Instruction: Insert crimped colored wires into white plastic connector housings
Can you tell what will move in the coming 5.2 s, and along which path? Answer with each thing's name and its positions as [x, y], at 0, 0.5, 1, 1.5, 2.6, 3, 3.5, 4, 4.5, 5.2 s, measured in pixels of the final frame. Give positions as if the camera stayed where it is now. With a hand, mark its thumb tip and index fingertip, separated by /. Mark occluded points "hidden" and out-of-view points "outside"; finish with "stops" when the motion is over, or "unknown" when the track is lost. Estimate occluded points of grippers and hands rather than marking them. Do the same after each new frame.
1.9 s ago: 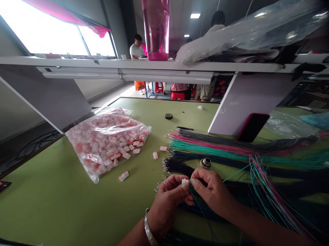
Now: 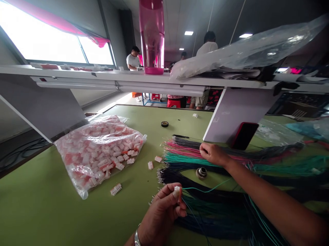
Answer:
white and orange connector housing: [178, 192] [178, 192] [179, 194] [180, 195] [184, 199] [184, 200] [178, 192] stops
teal crimped wire: [206, 191] [206, 193] [187, 190] [186, 192] [227, 184] [227, 184] [233, 176] [207, 191] stops
pink crimped wire: [194, 149] [195, 150] [187, 183] [188, 192] [189, 195] [189, 196] [185, 188] [203, 188] stops
left hand: [180, 188]/[181, 186] [180, 190]/[181, 187] [181, 192]/[183, 188] [183, 193]/[184, 190] [188, 198]/[187, 198] [188, 199]/[187, 200] [181, 192]/[182, 189] stops
right hand: [201, 152]/[201, 154] [201, 151]/[200, 153] [191, 188]/[191, 191] [191, 195]/[193, 200] [190, 194]/[193, 202] [190, 196]/[193, 204] [190, 185]/[191, 189] [201, 149]/[202, 146] [209, 145]/[210, 148] [209, 145]/[207, 144]

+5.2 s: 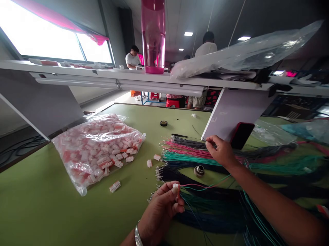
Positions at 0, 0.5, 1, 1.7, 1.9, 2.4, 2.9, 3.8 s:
white and orange connector housing: [176, 189] [178, 189] [180, 192] [182, 193] [182, 193] [183, 194] [185, 195] [187, 196]
teal crimped wire: [205, 189] [199, 193] [229, 178] stops
pink crimped wire: [200, 185] [194, 188] [188, 190] [187, 190] [188, 190] [231, 179] stops
gray crimped wire: [200, 135] [194, 181] [191, 193] [188, 194] [188, 193] [188, 195] [190, 195] [191, 196]
left hand: [178, 187]/[179, 185] [179, 187]/[181, 185] [183, 190]/[184, 187] [185, 192]/[187, 190] [185, 192]/[187, 192] [188, 193]/[187, 196] [189, 193]/[188, 196] [189, 195]/[191, 195]
right hand: [207, 144]/[205, 143] [198, 181]/[194, 181] [196, 193]/[197, 200] [193, 195]/[194, 202] [193, 195]/[194, 203] [194, 198]/[194, 207] [194, 195]/[195, 202] [195, 198]/[197, 205]

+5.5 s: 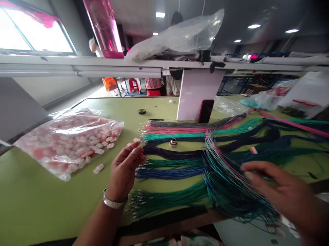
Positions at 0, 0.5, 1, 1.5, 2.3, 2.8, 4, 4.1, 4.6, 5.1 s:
white and orange connector housing: [99, 168] [99, 168] [99, 168] [104, 170] [116, 193] [138, 203] [144, 211] [145, 212] [145, 215] [146, 215]
dark green crimped wire: hidden hidden hidden hidden [162, 206] [143, 217] [147, 219] [147, 221] [147, 224] [147, 221]
left hand: [139, 150]/[139, 144] [109, 177]/[110, 169] [96, 174]/[94, 168] [106, 171]/[105, 169] [112, 195]/[116, 185] [132, 203]/[137, 195] [140, 212]/[141, 209] [141, 212]/[141, 211] [141, 214]/[141, 215] [140, 214]/[142, 211]

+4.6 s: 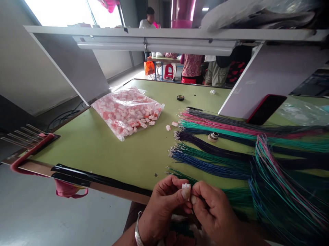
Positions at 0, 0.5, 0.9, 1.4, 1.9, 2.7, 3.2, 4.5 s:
white and orange connector housing: [186, 190] [185, 190] [180, 183] [181, 182] [184, 186] [187, 188] [187, 188] [183, 179]
dark green crimped wire: [191, 199] [191, 196] [199, 193] [195, 191] [191, 196] hidden hidden [204, 189]
blue crimped wire: hidden hidden hidden [193, 178] [191, 190] [192, 194] [193, 193] [203, 179]
left hand: [188, 188]/[186, 189] [185, 187]/[185, 186] [180, 181]/[181, 179] [180, 179]/[183, 178] [184, 182]/[186, 181] [190, 186]/[188, 188] [190, 186]/[188, 187] [184, 176]/[185, 175]
right hand: [193, 197]/[197, 208] [193, 192]/[196, 203] [208, 161]/[208, 164] [201, 181]/[197, 184] [199, 192]/[199, 201] [196, 193]/[199, 204] [196, 192]/[198, 202] [210, 151]/[209, 153]

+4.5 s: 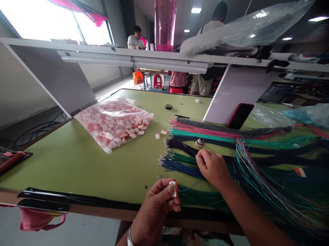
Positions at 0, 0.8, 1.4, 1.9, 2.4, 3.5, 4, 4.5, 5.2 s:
white and orange connector housing: [173, 188] [187, 188] [190, 189] [190, 189] [190, 188] [182, 178] [184, 179] [185, 179] [189, 182]
dark green crimped wire: [193, 195] [196, 199] hidden hidden hidden [202, 191] [203, 191] [204, 189] hidden
blue crimped wire: [192, 186] [198, 202] [203, 206] [203, 206] hidden [197, 193] [199, 193] [200, 194] [201, 197]
green crimped wire: [194, 156] [195, 192] [196, 194] [197, 193] [196, 192] [201, 187] [202, 180] [206, 179] [196, 182]
black crimped wire: hidden hidden hidden hidden hidden [192, 149] [195, 155] [220, 137] [197, 181]
left hand: [174, 185]/[175, 184] [189, 186]/[188, 184] [193, 188]/[190, 189] [193, 188]/[191, 189] [193, 186]/[191, 187] [186, 175]/[184, 176] [186, 177]/[185, 177] [187, 177]/[187, 177] [190, 180]/[189, 177]
right hand: [197, 157]/[197, 159] [201, 192]/[203, 200] [200, 194]/[205, 202] [200, 191]/[204, 201] [199, 190]/[203, 200] [195, 149]/[195, 151] [200, 152]/[198, 153] [225, 138]/[224, 139] [203, 182]/[201, 187]

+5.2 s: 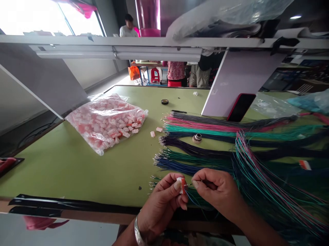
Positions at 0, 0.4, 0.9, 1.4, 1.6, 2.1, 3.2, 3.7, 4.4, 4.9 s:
white and orange connector housing: [181, 184] [181, 186] [182, 188] [184, 187] [185, 189] [181, 173] [175, 162] [175, 162] [177, 160] [175, 164]
blue crimped wire: [194, 201] [194, 202] [191, 202] hidden hidden hidden [189, 176] [190, 178] stops
green crimped wire: [190, 184] [189, 188] hidden hidden hidden hidden [191, 170] [192, 172] stops
black crimped wire: [191, 182] [190, 187] [189, 189] [191, 190] [191, 193] [189, 173] hidden hidden hidden hidden
left hand: [183, 183]/[182, 179] [183, 183]/[183, 181] [184, 185]/[184, 184] [187, 185]/[185, 185] [188, 187]/[186, 188] [182, 172]/[183, 170] [177, 159]/[178, 159] [177, 161]/[178, 159] [182, 161]/[178, 157] [177, 161]/[178, 160]
right hand: [197, 184]/[195, 189] [197, 185]/[197, 192] [197, 189]/[196, 197] [197, 192]/[196, 199] [196, 194]/[197, 203] [196, 173]/[196, 177] [202, 134]/[203, 132] [198, 136]/[198, 132] [203, 122]/[203, 124] [208, 121]/[204, 125]

